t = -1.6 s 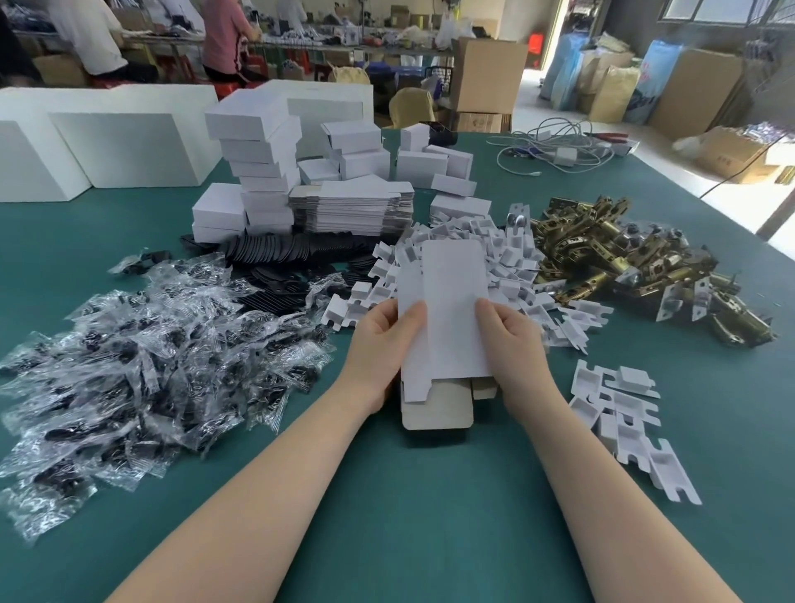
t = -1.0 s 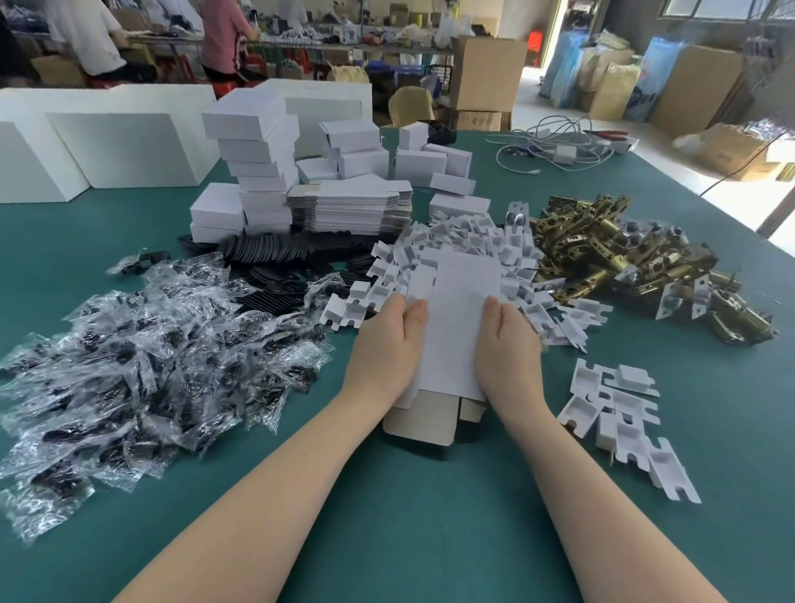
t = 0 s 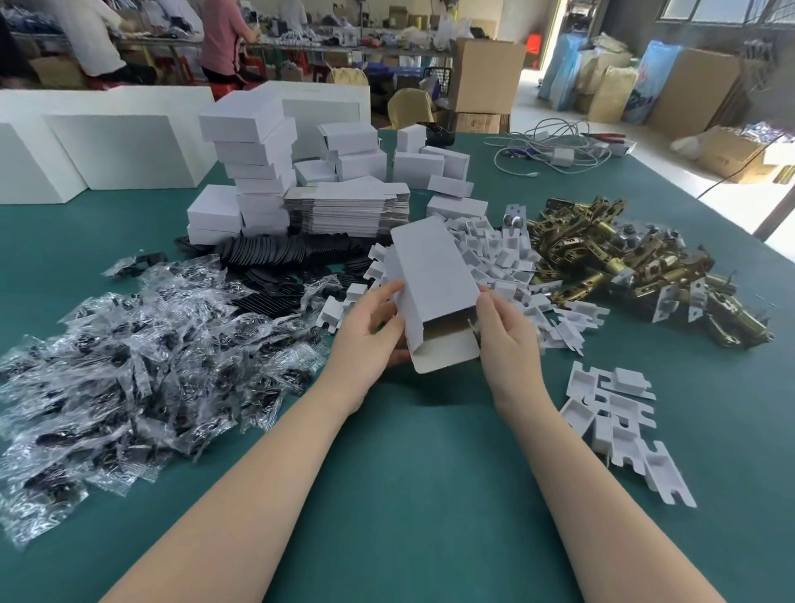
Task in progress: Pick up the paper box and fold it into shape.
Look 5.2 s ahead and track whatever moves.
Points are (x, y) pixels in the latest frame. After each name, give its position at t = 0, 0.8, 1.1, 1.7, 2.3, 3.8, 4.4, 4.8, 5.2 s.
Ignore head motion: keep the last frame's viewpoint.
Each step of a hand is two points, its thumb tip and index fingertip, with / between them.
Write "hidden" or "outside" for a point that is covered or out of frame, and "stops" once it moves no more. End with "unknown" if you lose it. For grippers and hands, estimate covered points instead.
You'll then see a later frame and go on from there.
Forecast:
white paper box: (435, 283) (437, 289) (432, 303) (428, 300) (431, 291) (439, 284) (420, 300) (421, 323) (419, 326)
left hand: (405, 311)/(406, 279) (414, 321)/(415, 279) (410, 320)/(411, 289) (415, 307)/(408, 293) (408, 313)/(421, 308) (419, 309)/(419, 282) (435, 355)/(423, 259) (454, 361)/(420, 284) (447, 357)/(419, 286)
right hand: (478, 295)/(453, 295) (453, 307)/(461, 281) (461, 326)/(453, 295) (455, 308)/(460, 292) (447, 319)/(445, 310) (461, 308)/(477, 293) (455, 303)/(476, 277) (476, 290)/(466, 276) (464, 293)/(454, 276)

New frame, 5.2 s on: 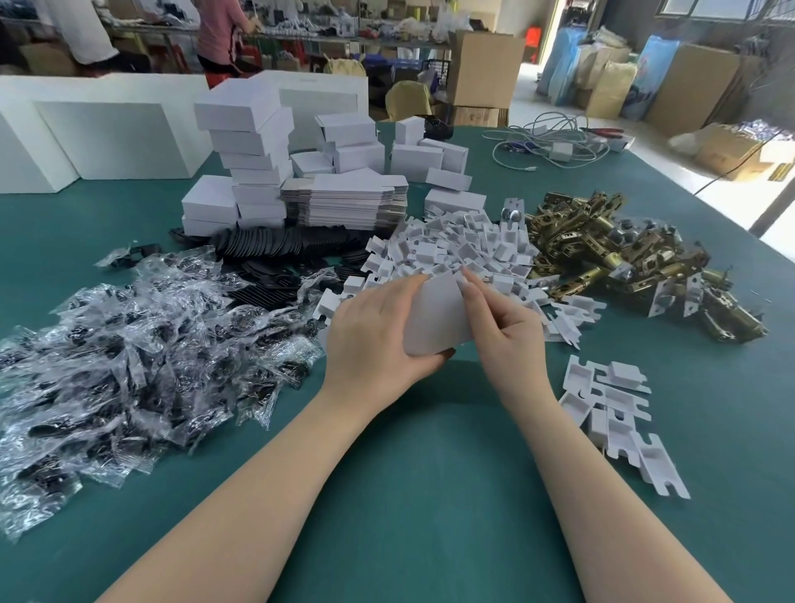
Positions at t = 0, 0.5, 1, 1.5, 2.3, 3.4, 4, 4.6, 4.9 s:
white paper box: (417, 318) (417, 315) (412, 312) (414, 309) (411, 303) stops
left hand: (445, 350)/(417, 279) (443, 347)/(433, 261) (440, 342)/(427, 262) (438, 338)/(422, 257) (431, 336)/(415, 254) (433, 338)/(414, 256) (421, 339)/(412, 252) (424, 340)/(411, 258) (428, 336)/(415, 255)
right hand: (463, 286)/(453, 269) (464, 292)/(457, 280) (458, 294)/(456, 273) (468, 290)/(462, 287) (465, 292)/(465, 294) (463, 292)/(463, 285) (460, 291)/(462, 279) (452, 302)/(456, 285) (445, 303)/(450, 281)

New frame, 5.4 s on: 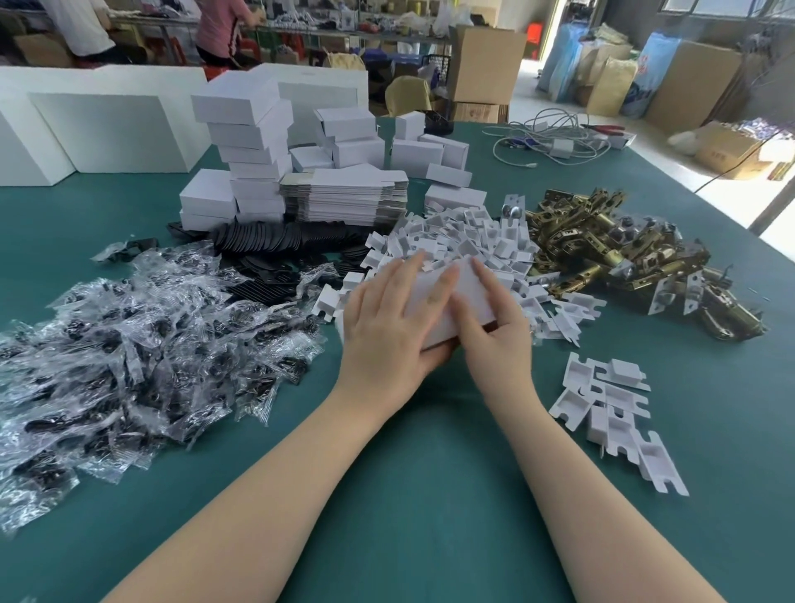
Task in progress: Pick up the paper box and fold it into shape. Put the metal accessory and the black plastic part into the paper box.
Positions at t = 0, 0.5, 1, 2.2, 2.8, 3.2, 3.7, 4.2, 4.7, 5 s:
white paper box: (435, 305) (471, 342) (434, 284) (438, 297) stops
brass door latch: hidden hidden hidden hidden (619, 259) (589, 276) (622, 320) (642, 317) (636, 316) (623, 298)
left hand: (443, 335)/(444, 262) (450, 345)/(455, 300) (433, 330)/(419, 288) stops
right hand: (452, 293)/(469, 253) (484, 287)/(459, 306) (449, 295)/(472, 265) (614, 270)/(623, 255) (615, 258)/(615, 263) (596, 285)/(600, 285) (638, 347)/(628, 340) (668, 334)/(671, 312) (660, 341)/(673, 335) (653, 292)/(660, 293)

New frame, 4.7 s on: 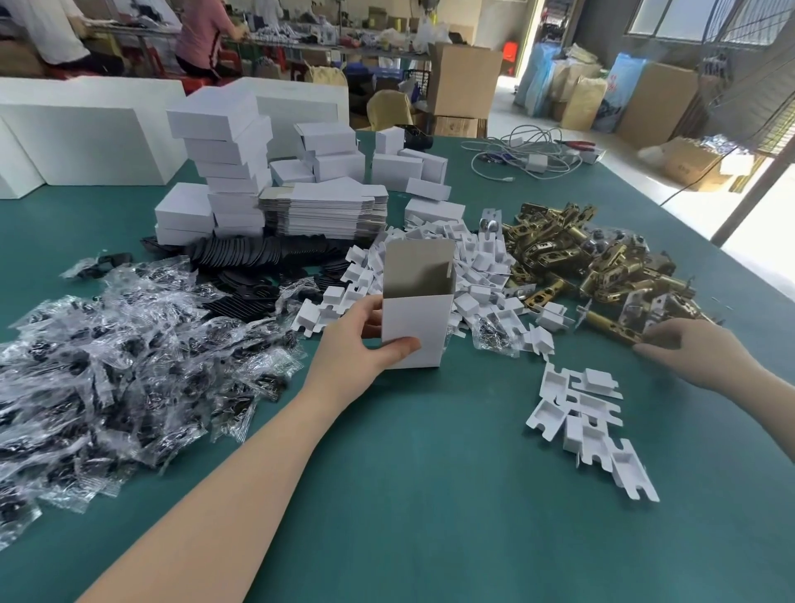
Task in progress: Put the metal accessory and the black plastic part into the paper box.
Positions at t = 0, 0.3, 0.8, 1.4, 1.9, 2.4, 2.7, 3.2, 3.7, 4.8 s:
brass door latch: (609, 326) (596, 308) (589, 216) (440, 250) hidden hidden hidden hidden hidden hidden
small white plastic insert: (539, 338) (539, 338) (539, 338) (539, 338) (539, 338) (538, 339) (536, 336) (462, 244) (442, 276) hidden
left hand: (420, 342)/(403, 301) (420, 341)/(404, 300) (416, 340)/(402, 302) (414, 347)/(401, 315) (414, 346)/(400, 316) (413, 345)/(400, 316) (414, 348)/(400, 316) (416, 345)/(402, 317) (415, 344)/(403, 316) (298, 247)/(305, 223)
right hand: (631, 350)/(643, 343) (623, 302)/(630, 303) (566, 206)/(554, 191) (447, 222)/(440, 192) (420, 264)/(410, 247) (527, 327)/(535, 318) (526, 340)/(528, 326) (464, 255)/(451, 207) (446, 283)/(427, 261) (404, 346)/(423, 308)

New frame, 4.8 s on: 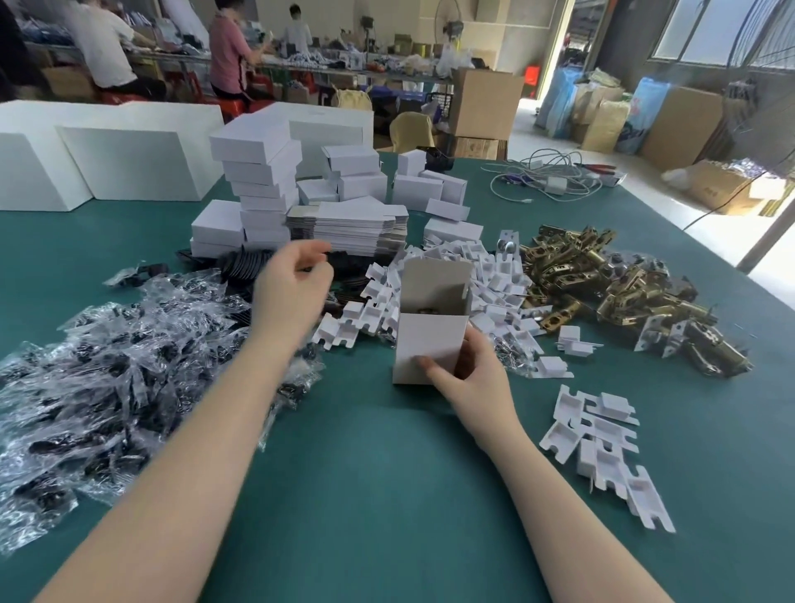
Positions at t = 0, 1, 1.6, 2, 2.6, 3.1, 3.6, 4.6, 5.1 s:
flat black plastic plate: hidden (296, 293) (299, 248) (320, 250) (402, 210) (438, 276) hidden hidden hidden
left hand: (323, 264)/(330, 241) (263, 285)/(282, 290) (304, 235)/(309, 239) (324, 261)/(338, 243) (398, 215)/(408, 194) (439, 266)/(450, 257) (442, 290)/(447, 291) (189, 301)/(194, 302) (211, 310)/(207, 295)
right hand: (419, 362)/(439, 326) (419, 363)/(435, 327) (419, 362)/(436, 327) (418, 364)/(436, 327) (417, 363)/(435, 326) (430, 346)/(445, 312) stops

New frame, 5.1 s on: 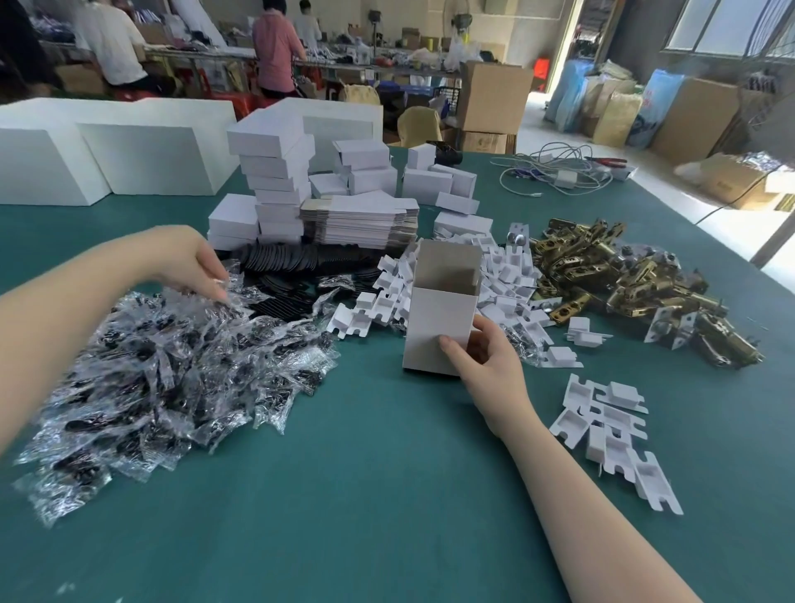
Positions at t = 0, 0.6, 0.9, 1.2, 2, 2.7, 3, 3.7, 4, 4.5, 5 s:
white paper box: (441, 315) (440, 316) (440, 319) (438, 319) (437, 320) (430, 313) (431, 313) (431, 318) (430, 328) stops
small clear bag of screws: (209, 302) (433, 248) (464, 283) (457, 287) (442, 287) (428, 286) (428, 286) hidden hidden hidden hidden
left hand: (229, 299)/(226, 285) (431, 252)/(435, 238) (459, 276)/(464, 270) (456, 273)/(461, 276) (454, 283)/(452, 281) (426, 306)/(421, 274) (421, 312)/(398, 257) (415, 286)/(402, 250) (421, 308)/(429, 291) (423, 294)/(425, 279) (421, 296)/(423, 282)
right hand: (440, 337)/(455, 315) (440, 339)/(452, 312) (440, 337)/(453, 312) (439, 336)/(453, 310) (436, 336)/(453, 312) (431, 338)/(451, 296) (444, 295)/(464, 267) (457, 285)/(462, 257) (446, 306)/(457, 300) (446, 293)/(457, 282) (449, 292)/(453, 290)

